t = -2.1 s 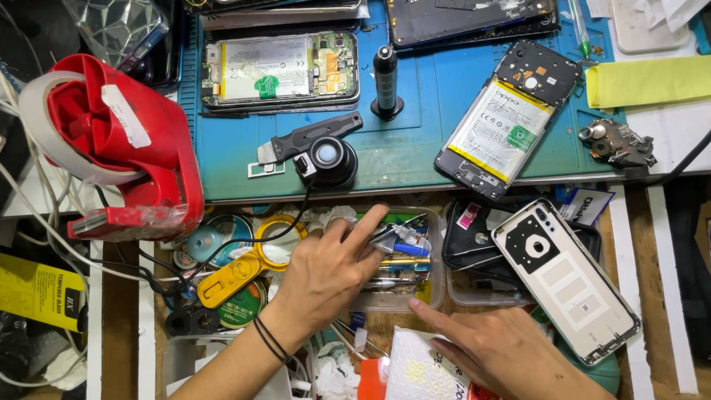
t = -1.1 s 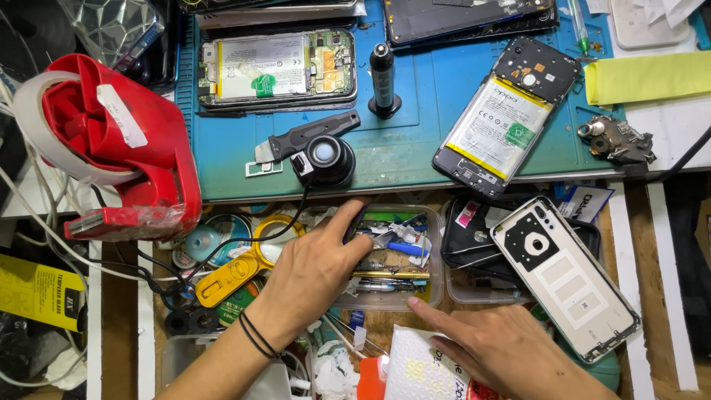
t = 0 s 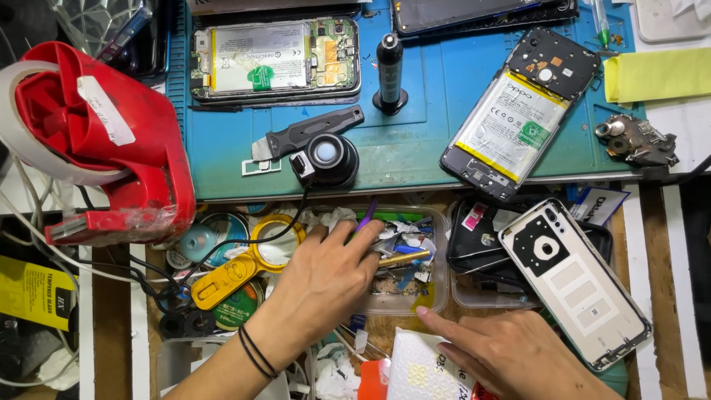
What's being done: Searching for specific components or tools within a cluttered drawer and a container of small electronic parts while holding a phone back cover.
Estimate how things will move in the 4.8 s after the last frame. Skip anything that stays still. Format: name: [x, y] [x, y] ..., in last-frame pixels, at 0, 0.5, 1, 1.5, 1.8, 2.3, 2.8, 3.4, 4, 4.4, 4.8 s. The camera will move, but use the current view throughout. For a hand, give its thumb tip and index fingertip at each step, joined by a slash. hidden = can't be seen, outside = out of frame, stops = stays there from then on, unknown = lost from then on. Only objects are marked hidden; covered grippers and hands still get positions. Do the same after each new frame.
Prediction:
gold metal-handled tool: [400, 259] [397, 258] [395, 265] [398, 299] [451, 361] [621, 237] outside outside outside outside outside
purple and green toothbrush: [364, 221] [361, 209] [361, 209] [361, 209] [361, 209] [361, 244] [361, 244] [648, 291] [661, 315] [668, 302] [682, 297]
left hand: [355, 268]/[357, 268] [346, 265]/[351, 264] [351, 270]/[348, 268] [361, 293]/[350, 290] [403, 315]/[400, 304] [336, 278]/[330, 269] [341, 276]/[323, 277] [438, 302]/[425, 294] [426, 280]/[432, 287] [421, 268]/[438, 271] [347, 273]/[342, 283]
right hand: [445, 349]/[418, 310] [443, 348]/[419, 310] [443, 349]/[418, 309] [447, 356]/[463, 352] [456, 342]/[440, 306] [607, 230]/[562, 265] [665, 224]/[632, 245] outside/[686, 290] outside outside outside

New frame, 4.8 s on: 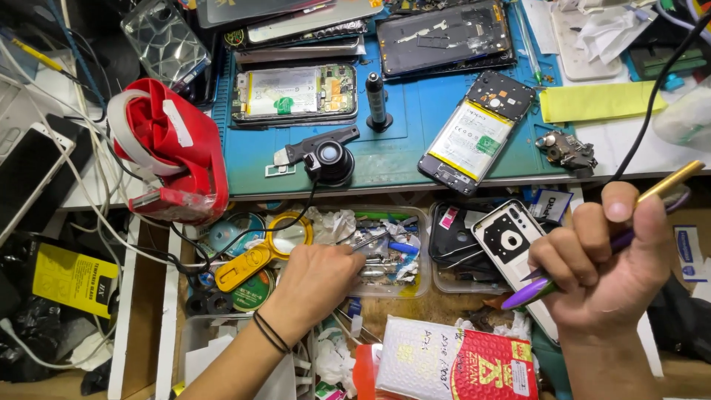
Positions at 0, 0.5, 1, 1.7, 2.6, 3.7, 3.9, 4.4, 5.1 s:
gold metal-handled tool: [661, 189] [582, 208] [521, 222] [550, 206] [480, 225] [567, 214] [534, 216] [492, 209] [573, 188]
purple and green toothbrush: [594, 256] [594, 269] [512, 266] [518, 272] [478, 267] [473, 298] [460, 305] [445, 286] [478, 290]
slim silver pointed tool: hidden [369, 241] [368, 230] [539, 204] [464, 238] [548, 205] [513, 215] [475, 202] [548, 186]
thin silver metal tool: hidden hidden [380, 261] [371, 264] [399, 262] [558, 207] [524, 213] hidden hidden
silver-handled blade tool: hidden hidden hidden hidden hidden [360, 251] [355, 245] [440, 244] [484, 286]
left hand: [346, 266]/[342, 275] [345, 272]/[339, 269] [361, 258]/[367, 228] [361, 261]/[351, 262] [378, 287]/[362, 277] [328, 262]/[328, 271] [330, 255]/[310, 267] [402, 285]/[400, 281] [336, 255]/[338, 257]
right hand: [650, 202]/[614, 222] [695, 187]/[679, 208] [533, 206]/[488, 167] [539, 217]/[517, 242] [451, 258]/[434, 238] [549, 213]/[528, 262] [505, 227]/[503, 256] [459, 203]/[446, 234] [557, 185]/[536, 227]

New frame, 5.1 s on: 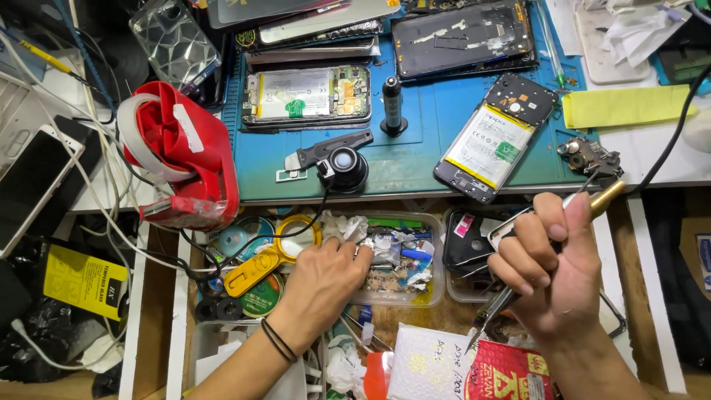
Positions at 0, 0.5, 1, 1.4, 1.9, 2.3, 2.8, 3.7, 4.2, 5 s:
gold metal-handled tool: [601, 201] [594, 199] [557, 218] [547, 234] [551, 214] [514, 221] [527, 219] [544, 211] [548, 205] [548, 204]
purple and green toothbrush: [494, 302] [497, 303] [478, 310] hidden hidden hidden hidden hidden hidden hidden
slim silver pointed tool: [573, 198] [569, 195] [534, 214] hidden hidden hidden hidden hidden hidden hidden
silver-handled blade tool: [502, 300] [500, 298] [469, 315] [458, 317] [473, 327] [475, 335] [477, 341] [486, 332] stops
grey screwdriver with red band: [375, 267] [381, 264] [393, 256] [484, 293] [500, 299] [489, 309] [495, 310] [502, 308] stops
crumpled white tissue: [343, 228] [343, 228] [343, 228] [343, 228] [367, 267] [390, 270] [218, 329] [229, 318] stops
blue plastic pry tool: [416, 254] [416, 254] [416, 254] [416, 254] [416, 254] [416, 254] [416, 254] [416, 254] [416, 254] [401, 249]
left hand: [345, 260]/[348, 262] [336, 269]/[352, 266] [354, 276]/[388, 250] [405, 279]/[410, 262] [345, 269]/[337, 268] [351, 288]/[347, 284] [196, 338]/[182, 337] [356, 251]/[371, 235] [369, 240]/[362, 252] [349, 240]/[359, 239]
right hand: [583, 197]/[559, 240] [574, 193]/[553, 236] [537, 223]/[501, 232] [516, 230]/[505, 273] [539, 218]/[507, 245] [493, 237]/[444, 217] [511, 233]/[464, 227] [519, 222]/[478, 222] [522, 218]/[483, 220] [523, 216]/[485, 217]

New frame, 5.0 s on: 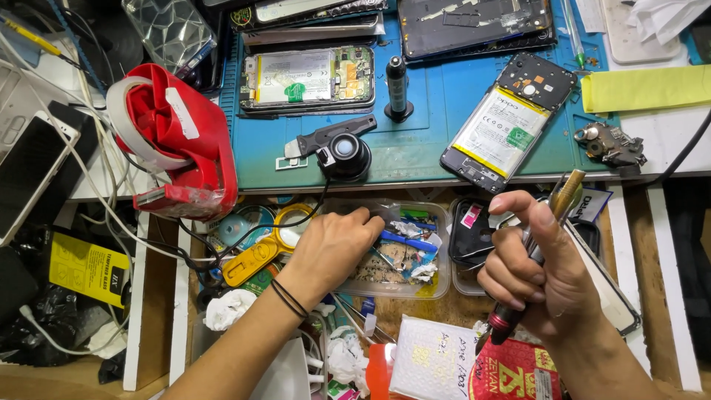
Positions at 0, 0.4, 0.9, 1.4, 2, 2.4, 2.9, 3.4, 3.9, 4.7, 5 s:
gold metal-handled tool: [564, 197] [565, 197] [568, 196] [559, 200] [520, 217] [561, 213] [606, 194] [608, 188] stops
silver-handled blade tool: [489, 330] [489, 330] [491, 330] [491, 334] [471, 340] [464, 311] [492, 308] stops
grey screwdriver with red band: [511, 304] [512, 304] [513, 304] [511, 307] [486, 312] [492, 291] [528, 286] stops
blue plastic pry tool: [407, 241] [407, 244] [406, 240] [363, 253] [403, 241] [468, 264] [512, 259] stops
left hand: [353, 232]/[364, 231] [358, 233]/[360, 237] [351, 234]/[360, 235] [335, 256]/[326, 259] [350, 249]/[368, 242] [415, 275]/[433, 267] [406, 269]/[408, 270] [377, 274]/[364, 276] [399, 279]/[420, 257] [366, 279]/[401, 277] [366, 272]/[382, 267]
right hand: [537, 210]/[496, 211] [538, 210]/[497, 210] [538, 209]/[497, 209] [520, 216]/[488, 215] [474, 250]/[448, 216] [495, 241]/[503, 241] [562, 219]/[561, 198] [556, 218]/[558, 199] stops

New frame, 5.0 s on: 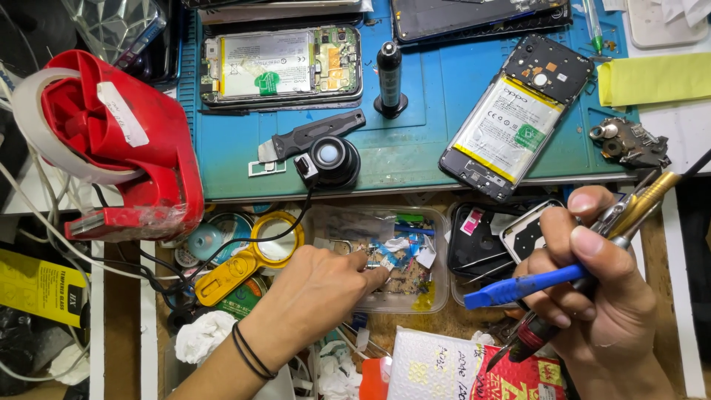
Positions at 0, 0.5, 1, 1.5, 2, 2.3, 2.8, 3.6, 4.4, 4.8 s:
gold metal-handled tool: [642, 204] [643, 205] hidden hidden hidden hidden hidden [687, 184] [664, 194] [653, 202]
silver-handled blade tool: [510, 343] [511, 345] [577, 326] [572, 321] [570, 318] [563, 319] [559, 317] [568, 334] [547, 319] [556, 318]
grey screwdriver with red band: [550, 316] [551, 317] [624, 310] [611, 308] [605, 310] [590, 316] [586, 313] [603, 323] [561, 319] [549, 326]
blue plastic pry tool: [524, 287] [526, 286] [644, 261] [628, 261] [620, 265] [603, 274] [596, 274] [651, 306] [579, 322] [569, 331]
small translucent parts bag: [355, 226] [355, 226] [355, 226] [355, 226] [355, 226] [355, 226] [355, 226] [365, 233] [361, 250] [395, 289]
left hand: [357, 281]/[374, 274] [355, 282]/[387, 277] [379, 288]/[397, 285] [382, 279]/[420, 259] [335, 287]/[350, 290] [288, 315]/[298, 310] [284, 317]/[311, 299] [339, 237]/[343, 239] [336, 256]/[327, 272] [360, 302]/[347, 306]
right hand: [580, 237]/[578, 216] [583, 238]/[580, 212] outside/[710, 189] [689, 207]/[688, 192] [675, 211]/[678, 186] [670, 207]/[666, 217] [657, 230]/[661, 225] [657, 217]/[660, 206] [593, 214]/[605, 202] [583, 219]/[576, 209]

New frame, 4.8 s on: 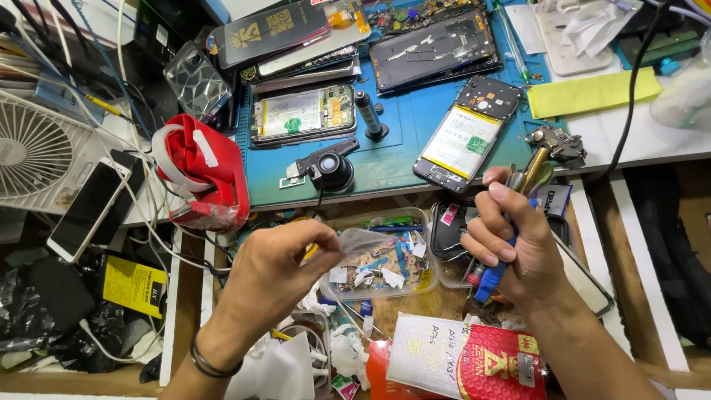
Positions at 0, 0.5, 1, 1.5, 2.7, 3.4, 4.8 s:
gold metal-handled tool: [533, 172] [496, 196] [570, 144] [557, 141] [563, 144] hidden [529, 161]
silver-handled blade tool: [485, 264] [491, 260] [497, 256] [500, 273] [499, 268] [514, 269] hidden
grey screwdriver with red band: [481, 270] [441, 286] [510, 254] [518, 262] [518, 254] [532, 253] hidden
blue plastic pry tool: [495, 272] [474, 259] [520, 267] [535, 275] [534, 268] [544, 265] hidden
small translucent parts bag: [364, 241] [443, 232] [548, 203] [543, 208] [548, 215] [558, 238] [522, 247]
clear plastic parts container: [377, 254] [377, 254] [377, 254] [377, 246] [360, 321] [326, 328] [419, 195]
left hand: [345, 256]/[335, 257] [417, 253]/[410, 245] [357, 249]/[365, 235] [366, 280]/[365, 288] [336, 350]/[333, 360] [330, 372]/[297, 388] [382, 241]/[367, 274]
right hand: [493, 190]/[488, 184] [466, 259]/[451, 212] [558, 185]/[546, 169] [557, 182]/[538, 165] [560, 181]/[547, 164] [560, 186]/[560, 171] [505, 193]/[480, 165]

